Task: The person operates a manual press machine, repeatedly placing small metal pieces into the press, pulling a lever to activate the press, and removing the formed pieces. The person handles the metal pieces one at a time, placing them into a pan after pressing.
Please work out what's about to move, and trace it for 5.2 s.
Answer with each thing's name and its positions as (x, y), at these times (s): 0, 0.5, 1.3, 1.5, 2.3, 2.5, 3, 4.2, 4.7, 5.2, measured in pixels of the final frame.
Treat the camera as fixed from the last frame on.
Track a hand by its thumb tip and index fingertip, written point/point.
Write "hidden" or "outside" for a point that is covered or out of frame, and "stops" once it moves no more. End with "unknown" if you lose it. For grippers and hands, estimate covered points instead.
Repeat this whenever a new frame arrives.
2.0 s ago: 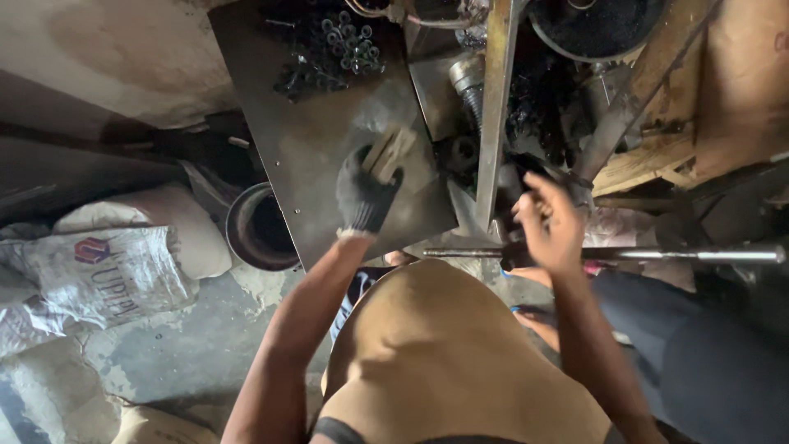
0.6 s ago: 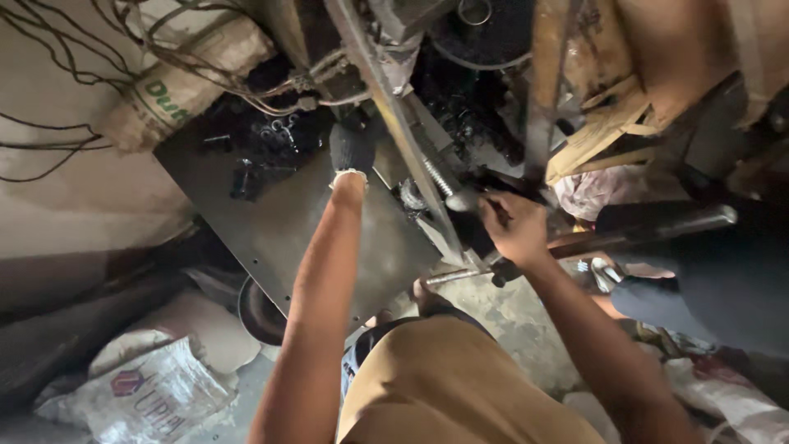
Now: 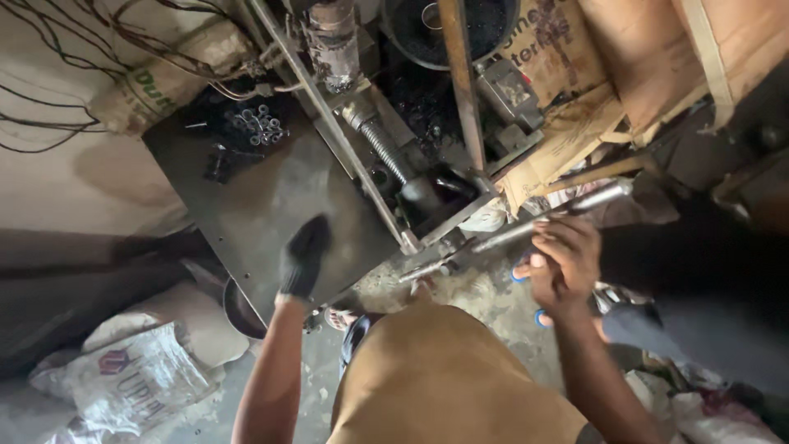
long steel screw handle bar: (518, 232) (512, 269) (529, 245) (518, 249) (491, 244) (492, 239) (464, 253) (480, 258) stops
small red-tipped switch lever: hidden (538, 89) (538, 89) (538, 89) (538, 89) (538, 89) (538, 89) (517, 78) (522, 78) (525, 75)
left hand: (323, 235)/(322, 222) (307, 294)/(303, 278) (426, 310)/(426, 282) (419, 306)/(417, 295) (388, 325)/(374, 331) (403, 307)/(389, 309) (401, 296)/(399, 297) (429, 300)/(415, 306) (429, 296)/(414, 305) (435, 295)/(418, 307)
right hand: (531, 254)/(531, 241) (479, 248)/(482, 240) (630, 165)/(643, 160) (638, 171)/(652, 154) (597, 152)/(587, 152) (590, 150)/(576, 149) (587, 99)/(590, 83) (530, 78)/(526, 70) (531, 76)/(527, 69) (534, 73)/(528, 65)

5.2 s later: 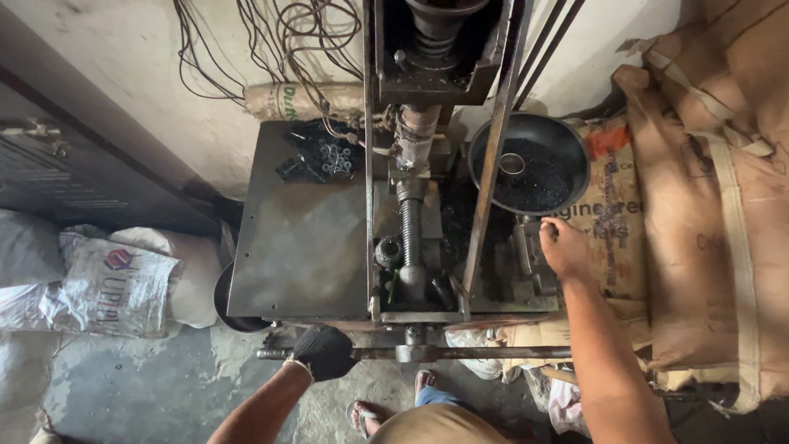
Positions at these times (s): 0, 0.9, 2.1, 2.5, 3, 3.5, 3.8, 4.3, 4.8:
long steel screw handle bar: (417, 353) (417, 354) (417, 338) (417, 337) (411, 340) (421, 342) (423, 350) (424, 350) (420, 336)
small red-tipped switch lever: (550, 231) (554, 229) (567, 233) (576, 256) hidden hidden hidden hidden hidden
left hand: (358, 357)/(340, 359) (355, 358)/(339, 359) (357, 343)/(344, 342) (350, 345)/(343, 342) (338, 349)/(325, 343) (310, 341)/(299, 339) (310, 347)/(300, 344) (310, 349)/(301, 343) (313, 343)/(304, 339)
right hand: (544, 226)/(544, 219) (549, 227)/(549, 219) (557, 235)/(562, 233) (570, 265)/(570, 261) (581, 280)/(580, 274) (577, 244)/(577, 238) (455, 162)/(454, 157) (557, 132)/(560, 123) (637, 288)/(645, 281)

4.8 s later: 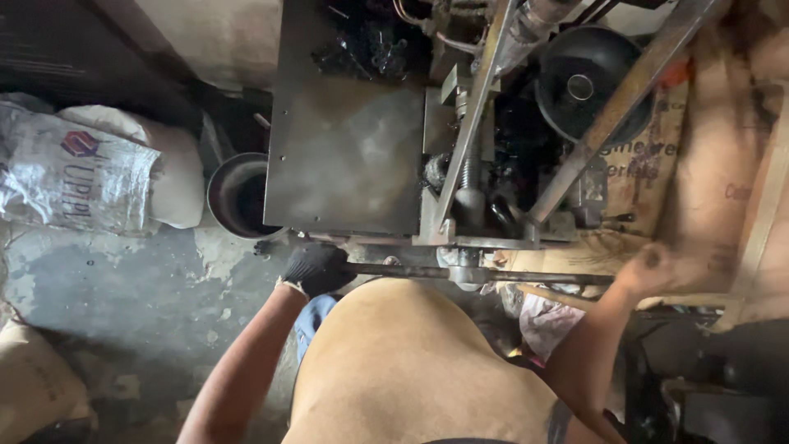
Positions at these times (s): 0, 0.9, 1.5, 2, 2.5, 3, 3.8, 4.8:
thick metal mold half: (478, 81) (478, 81) (478, 81) (478, 81) (478, 81) (460, 91) (348, 169) (388, 180)
long steel screw handle bar: (462, 274) (524, 300) (456, 288) (537, 294) (534, 303) stops
left hand: (351, 276)/(338, 271) (389, 278)/(395, 265) (335, 233)/(340, 224) (337, 234)/(343, 226) (445, 128)/(441, 108) (462, 85)/(436, 65) (353, 199)/(332, 150) (387, 200)/(404, 146)
right hand: (668, 245)/(675, 239) (584, 304)/(551, 289) (532, 268)/(523, 267) (631, 280)/(628, 276) (561, 82)/(561, 82) (497, 102)/(491, 106) (484, 206)/(485, 208) (490, 199)/(493, 200)

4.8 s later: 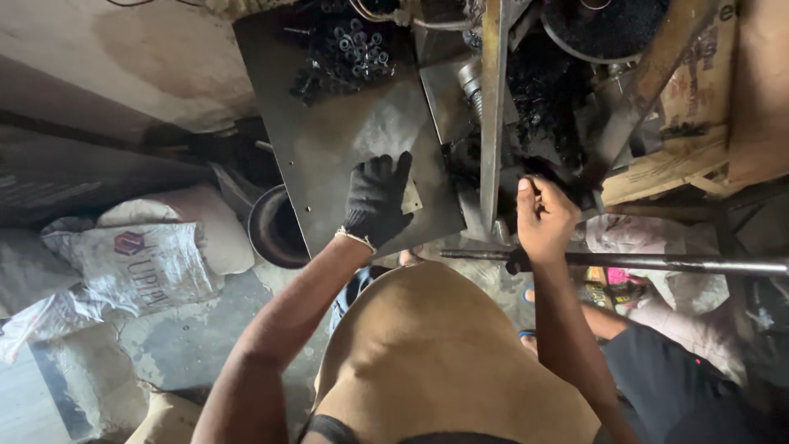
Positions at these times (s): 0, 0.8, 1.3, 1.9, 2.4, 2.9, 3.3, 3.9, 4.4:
thick metal mold half: (404, 195) (332, 243) (337, 236) (339, 231) (332, 241) (344, 232) (368, 178) (424, 73) (434, 67)
metal mold plate with cavities: hidden (384, 203) (384, 203) (384, 203) (379, 213) (367, 224) (384, 182) (436, 81) hidden
left hand: (411, 214)/(407, 153) (357, 260)/(312, 205) (361, 262)/(304, 209) (364, 259)/(319, 209) (354, 263)/(308, 214) (356, 261)/(334, 203) (385, 195)/(359, 171) (430, 101)/(399, 80) (426, 81)/(420, 71)
right hand: (523, 181)/(526, 179) (409, 198)/(415, 183) (398, 177)/(401, 173) (394, 185)/(392, 159) (409, 230)/(371, 190) (369, 243)/(362, 195) (521, 198)/(534, 177) (523, 188)/(527, 179) (518, 187)/(522, 180)

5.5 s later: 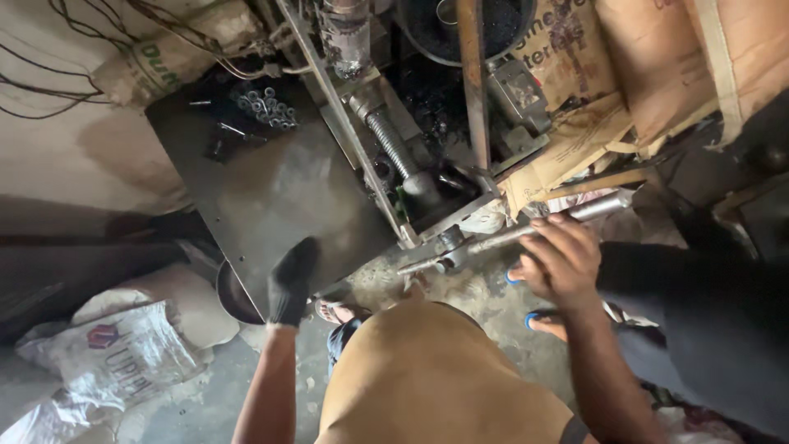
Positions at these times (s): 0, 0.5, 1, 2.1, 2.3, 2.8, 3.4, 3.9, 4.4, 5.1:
long steel screw handle bar: (518, 233) (515, 246) (514, 223) (466, 267) (471, 258) (459, 255) (450, 250) (457, 257) (462, 259) (465, 260)
small red-tipped switch lever: hidden hidden hidden hidden hidden (558, 90) (550, 86) (529, 80) (535, 85) (537, 82)
left hand: (309, 257)/(312, 241) (301, 285)/(298, 271) (335, 284)/(339, 269) (367, 322)/(339, 313) (371, 318)/(354, 315) (400, 291)/(397, 292) (395, 294)/(392, 295) (413, 298)/(399, 303) (421, 298)/(406, 305) (423, 297)/(407, 307)
right hand: (521, 254)/(528, 236) (423, 283)/(418, 281) (638, 205)/(632, 187) (593, 173)/(577, 175) (604, 157)/(580, 163) (597, 159)/(597, 151) (535, 113)/(528, 98) (530, 78)/(526, 70) (534, 82)/(532, 77) (534, 79)/(531, 74)

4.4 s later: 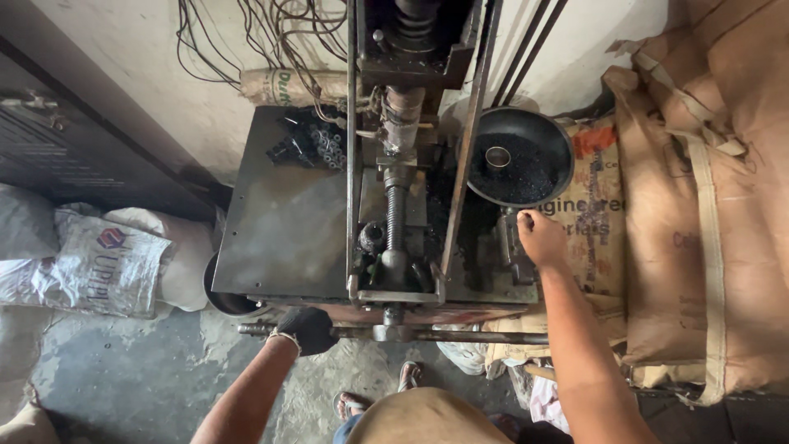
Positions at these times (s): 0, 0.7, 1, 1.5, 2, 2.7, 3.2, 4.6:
long steel screw handle bar: (397, 333) (396, 333) (394, 333) (394, 333) (394, 334) (396, 331) (394, 328) (408, 313)
small red-tipped switch lever: (526, 222) (528, 220) (529, 220) (532, 220) (533, 221) (535, 217) (538, 210) (547, 226)
left hand: (335, 336)/(321, 335) (335, 334)/(319, 335) (335, 334)/(320, 335) (336, 334)/(322, 335) (336, 335)/(323, 335) (335, 336)/(322, 334) (335, 325)/(324, 327) (317, 323)/(303, 319)
right hand: (520, 215)/(522, 212) (520, 213)/(523, 211) (523, 212)/(526, 209) (523, 212)/(527, 209) (525, 213)/(528, 209) (532, 211)/(530, 208) (541, 197)/(541, 188) (551, 259)/(545, 253)

